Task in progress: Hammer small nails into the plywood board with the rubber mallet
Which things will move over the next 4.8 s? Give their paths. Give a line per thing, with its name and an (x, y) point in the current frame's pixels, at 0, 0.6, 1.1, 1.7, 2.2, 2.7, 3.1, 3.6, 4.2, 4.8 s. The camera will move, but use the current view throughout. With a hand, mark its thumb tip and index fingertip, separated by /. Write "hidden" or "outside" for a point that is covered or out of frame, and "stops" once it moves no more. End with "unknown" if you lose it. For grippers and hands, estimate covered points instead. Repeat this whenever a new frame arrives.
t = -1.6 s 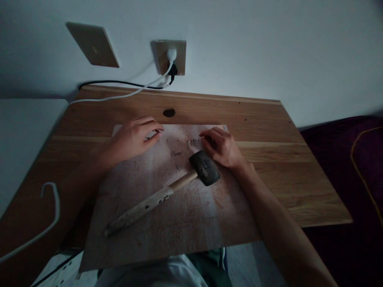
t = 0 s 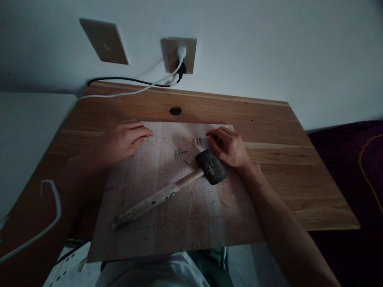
left hand: (147, 136)/(153, 139) (177, 149)/(174, 147) (177, 161)/(183, 149) (178, 161)/(181, 149) (177, 157)/(180, 151) (175, 159)/(181, 151) (177, 157)/(178, 153) (178, 158)/(183, 152) (180, 156)/(182, 150) (181, 154)/(189, 149)

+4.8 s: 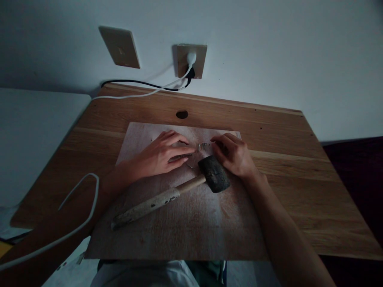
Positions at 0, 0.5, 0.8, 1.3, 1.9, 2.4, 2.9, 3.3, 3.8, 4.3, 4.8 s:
single small nail: (190, 166) (190, 166) (190, 166) (190, 166) (190, 166) (190, 166) (190, 166) (189, 167) (173, 149) (168, 150) (172, 153)
left hand: (185, 158)/(193, 154) (183, 160)/(189, 156) (183, 158)/(187, 155) (183, 158)/(185, 156) (180, 157)/(189, 151) (183, 159)/(190, 154) (182, 158)/(188, 160) (187, 168)/(190, 169) (173, 147)/(170, 148) (164, 154)/(174, 149) (170, 151)/(173, 149)

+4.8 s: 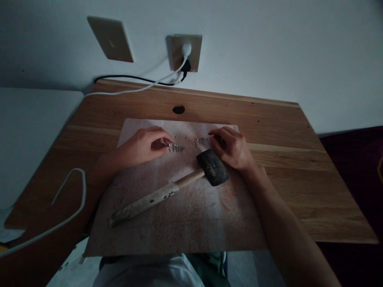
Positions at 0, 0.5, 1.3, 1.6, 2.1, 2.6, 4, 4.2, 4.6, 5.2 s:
bunch of small nails: (177, 148) (177, 149) (178, 152) (175, 153) (171, 153) (170, 153) stops
bunch of small nails: (201, 141) (201, 141) (199, 145) (197, 145) (182, 150) (174, 153) stops
left hand: (168, 147)/(171, 145) (173, 151)/(183, 148) (178, 155)/(186, 155) (179, 153)/(185, 153) (174, 154)/(179, 156) (170, 158)/(173, 154) (163, 154)/(167, 154) (163, 155)/(168, 154) (164, 155)/(173, 155) (165, 156)/(171, 156)
right hand: (213, 139)/(208, 138) (209, 139)/(201, 134) (196, 142)/(193, 144) (195, 144)/(192, 146) (186, 152)/(181, 154) (181, 157)/(173, 154) (182, 154)/(171, 152) (179, 154)/(170, 152) stops

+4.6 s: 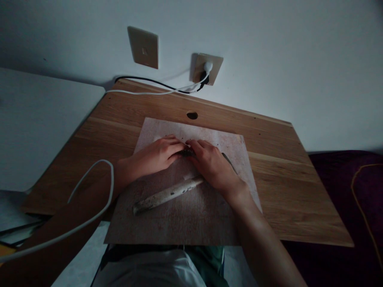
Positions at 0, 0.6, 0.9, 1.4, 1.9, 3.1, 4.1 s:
rubber mallet with pale handle: (193, 183) (193, 183) (193, 183) (193, 183) (193, 183) (196, 205) (220, 190)
left hand: (180, 154)/(188, 155) (181, 155)/(187, 156) (182, 157)/(184, 158) (182, 159)/(183, 159) (177, 152)/(184, 152) (159, 126)/(161, 121) (157, 126)/(161, 125)
right hand: (193, 153)/(184, 151) (192, 154)/(184, 154) (193, 155)/(187, 158) (192, 155)/(186, 158) (205, 145)/(200, 139) (190, 207)/(189, 208) (218, 194)/(215, 180)

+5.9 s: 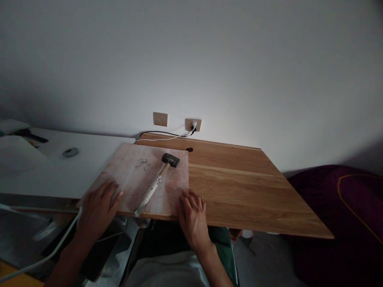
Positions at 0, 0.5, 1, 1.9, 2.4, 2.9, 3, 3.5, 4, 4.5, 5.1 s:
rubber mallet with pale handle: (157, 180) (158, 180) (158, 180) (225, 198) (225, 196) (225, 201) (223, 205) (221, 209) (221, 209) (229, 208) (231, 208)
plywood board: (144, 178) (144, 178) (145, 178) (205, 190) (205, 188) (204, 191) (203, 194) (205, 194) (206, 189) stops
right hand: (181, 205)/(177, 198) (180, 205)/(177, 200) (182, 205)/(180, 201) (252, 215)/(249, 212) (253, 214)/(249, 209) (253, 222)/(249, 218) (254, 229)/(249, 223) (248, 232)/(244, 228) (224, 225)/(218, 213) (227, 210)/(221, 214) (240, 199)/(225, 195)

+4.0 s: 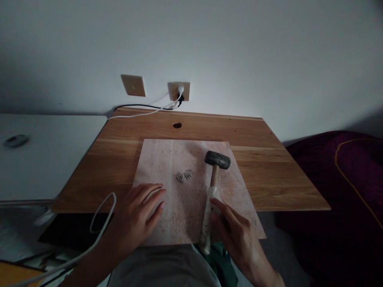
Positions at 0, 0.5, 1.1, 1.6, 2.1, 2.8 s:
rubber mallet with pale handle: (211, 195) (221, 195) (223, 193) (218, 192) (214, 188) (213, 171)
left hand: (159, 202)/(166, 192) (168, 186)/(173, 180) (146, 139)/(149, 131) (175, 89)/(176, 86) (188, 129)/(190, 129) (191, 130)/(191, 129)
right hand: (214, 217)/(207, 202) (218, 202)/(211, 203) (235, 186)/(216, 180) (223, 186)/(210, 181) (246, 183)/(213, 175) (248, 165)/(215, 155)

